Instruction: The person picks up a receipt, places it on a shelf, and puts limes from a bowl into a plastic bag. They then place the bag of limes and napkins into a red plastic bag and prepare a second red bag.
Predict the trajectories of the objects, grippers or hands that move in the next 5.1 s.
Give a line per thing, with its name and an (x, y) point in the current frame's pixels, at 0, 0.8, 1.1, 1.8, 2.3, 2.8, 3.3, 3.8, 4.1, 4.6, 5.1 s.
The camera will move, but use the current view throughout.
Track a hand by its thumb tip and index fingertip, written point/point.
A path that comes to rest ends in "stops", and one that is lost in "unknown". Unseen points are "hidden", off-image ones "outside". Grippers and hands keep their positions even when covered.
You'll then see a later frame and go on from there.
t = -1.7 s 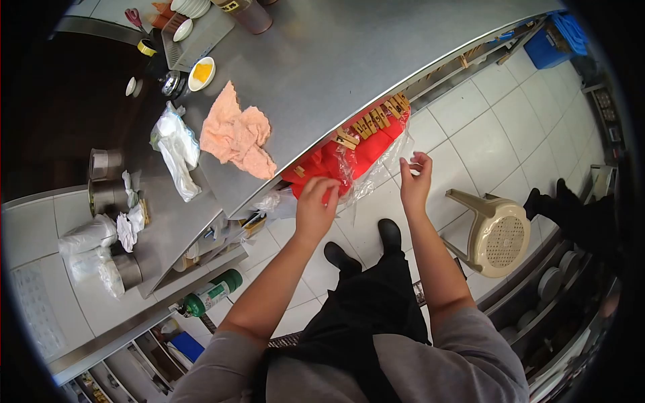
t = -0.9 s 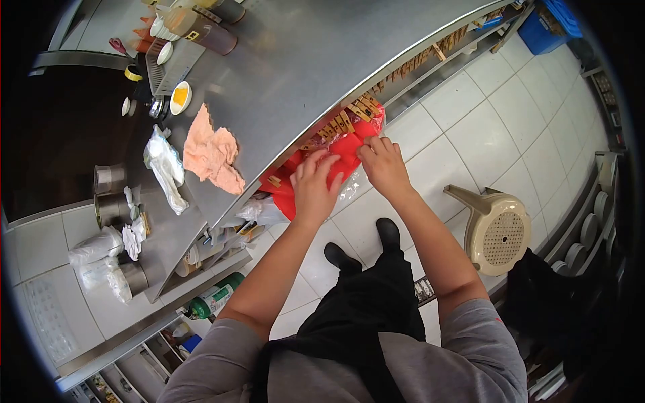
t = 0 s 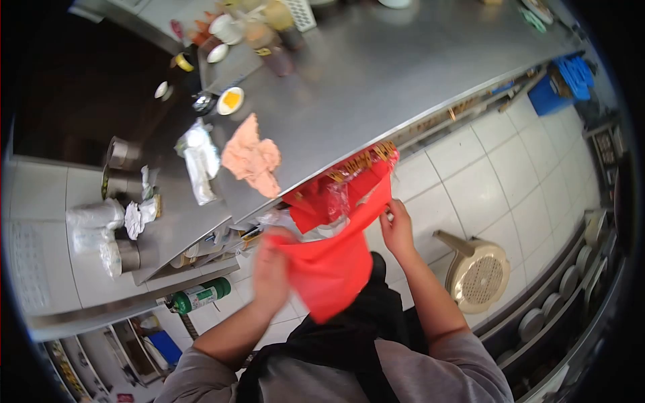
red carrier bag: (331, 267) (133, 365) (122, 380) (114, 343) (97, 288) (91, 275) (88, 294) (89, 300) (87, 305) (98, 307) (89, 295)
left hand: (286, 245)/(291, 238) (109, 337)/(109, 333) (111, 348)/(110, 345) (136, 298)/(125, 281) (104, 264)/(113, 266) (109, 264)/(112, 259) (107, 269)/(108, 268) (104, 278)/(107, 279) (103, 278)/(103, 276) (128, 301)/(126, 296) (129, 297)/(126, 293)
right hand: (381, 209)/(381, 198) (188, 296)/(198, 292) (191, 343)/(195, 342) (121, 295)/(115, 289) (131, 264)/(125, 253) (107, 257)/(108, 260) (105, 269)/(104, 265) (100, 257)/(101, 256) (100, 272)/(103, 271) (115, 254)/(119, 250) (123, 274)/(125, 270)

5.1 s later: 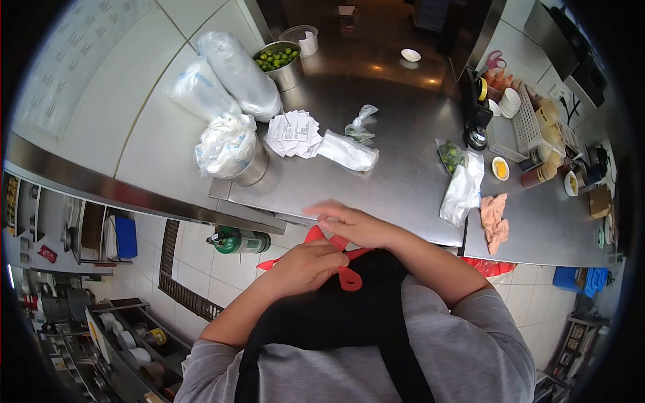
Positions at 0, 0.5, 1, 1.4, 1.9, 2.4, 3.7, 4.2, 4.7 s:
red carrier bag: (328, 250) (334, 256) (306, 255) (328, 246) (328, 230) (336, 223) (355, 231) (397, 221) (432, 208)
left hand: (337, 265)/(343, 261) (335, 275)/(352, 270) (332, 290)/(344, 285) (324, 285)/(331, 279) (315, 246)/(299, 226) (321, 226)/(321, 214) (295, 230)/(307, 220) (347, 219)/(355, 203) (374, 215)/(386, 191)
right hand: (323, 218)/(312, 207) (332, 231)/(331, 239) (319, 256)/(311, 257) (350, 178)/(349, 179) (356, 172)/(362, 178) (362, 191)/(355, 178) unknown

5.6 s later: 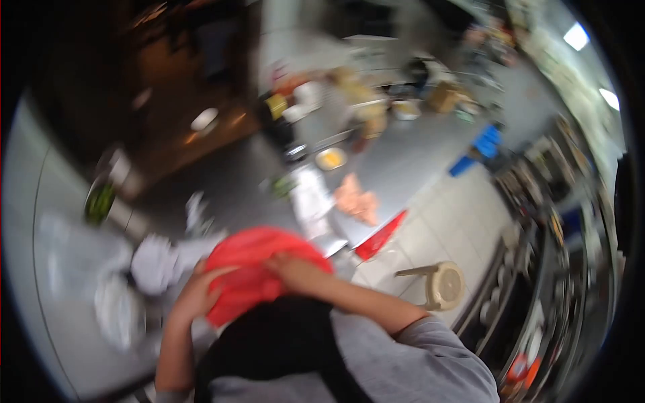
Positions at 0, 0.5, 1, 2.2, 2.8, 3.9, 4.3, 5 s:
red carrier bag: (257, 270) (228, 289) (229, 299) (223, 297) (217, 285) (197, 226) (187, 219) (187, 219)
white napkin packet: (200, 249) (200, 249) (193, 239) (184, 235) (220, 270) hidden hidden hidden
left hand: (221, 286)/(234, 268) (195, 308)/(196, 290) (211, 323)/(197, 307) (209, 321)/(188, 294) (185, 317)/(170, 283) (205, 224)/(196, 207) (286, 220)/(282, 200) (405, 231)/(408, 229)
right hand: (280, 282)/(265, 258) (225, 284)/(209, 274) (211, 244)/(205, 229) (200, 230)/(193, 223) (239, 256)/(235, 250) (371, 247)/(374, 243) (378, 250)/(380, 249) (399, 230)/(398, 228)

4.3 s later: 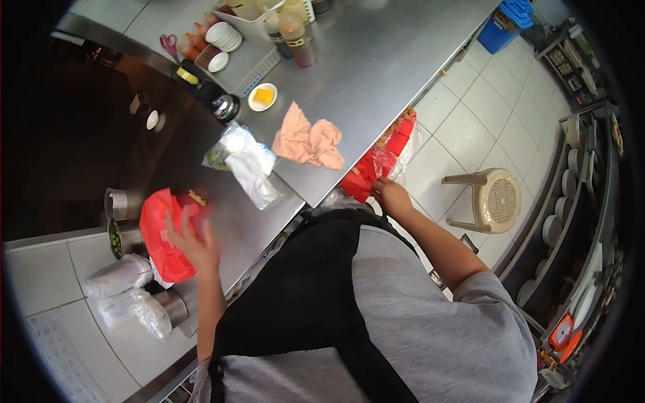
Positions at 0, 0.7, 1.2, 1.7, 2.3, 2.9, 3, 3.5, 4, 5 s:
red carrier bag: hidden (398, 138) (401, 136) (401, 136) (423, 207) (227, 206) (208, 212) (193, 261) (188, 294) (228, 310)
left hand: (205, 219)/(187, 205) (406, 159)/(411, 155) (402, 143)/(395, 139) (395, 139)/(394, 141) (391, 159)/(393, 155) (160, 239)/(151, 228) (169, 255)/(137, 234) (156, 278)/(127, 256) (155, 278)/(127, 258) (181, 277)/(172, 270)
right hand: (372, 191)/(374, 189) (409, 149)/(408, 146) (403, 148)/(401, 146) (400, 144)/(400, 146) (415, 142)/(419, 140) (328, 136)/(316, 121) (311, 148)/(301, 128) (255, 184)/(245, 169) (231, 288)/(213, 261) (198, 243)/(196, 251)

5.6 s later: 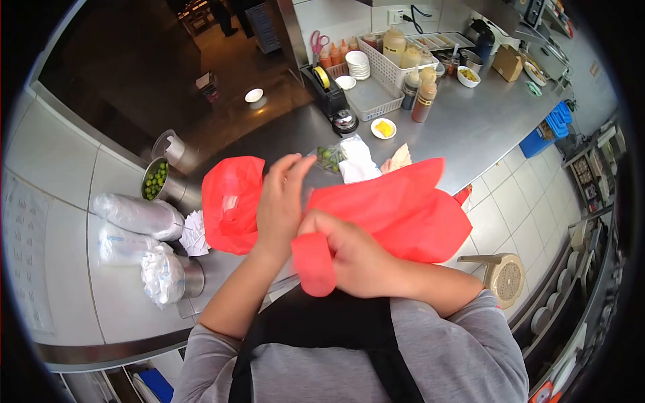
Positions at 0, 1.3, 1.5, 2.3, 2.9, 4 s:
red carrier bag: (393, 217) (277, 253) (281, 251) (301, 236) (319, 242) (320, 190)
white plastic-wrapped napkin packet: (358, 161) (358, 161) (359, 176) (291, 228) (335, 229) hidden
clear bag of limes: (329, 157) (329, 157) (329, 157) (329, 157) (325, 160) (348, 189)
left hand: (322, 191)/(312, 164) (231, 271)/(238, 250) (223, 262)/(225, 238) (259, 246)/(262, 210) (285, 269)/(265, 230) (285, 209)/(269, 188)
right hand: (299, 255)/(307, 237) (354, 215)/(348, 205) (364, 178)/(375, 165) (304, 241)/(301, 230) (316, 157)/(310, 139) (337, 187)/(336, 178)

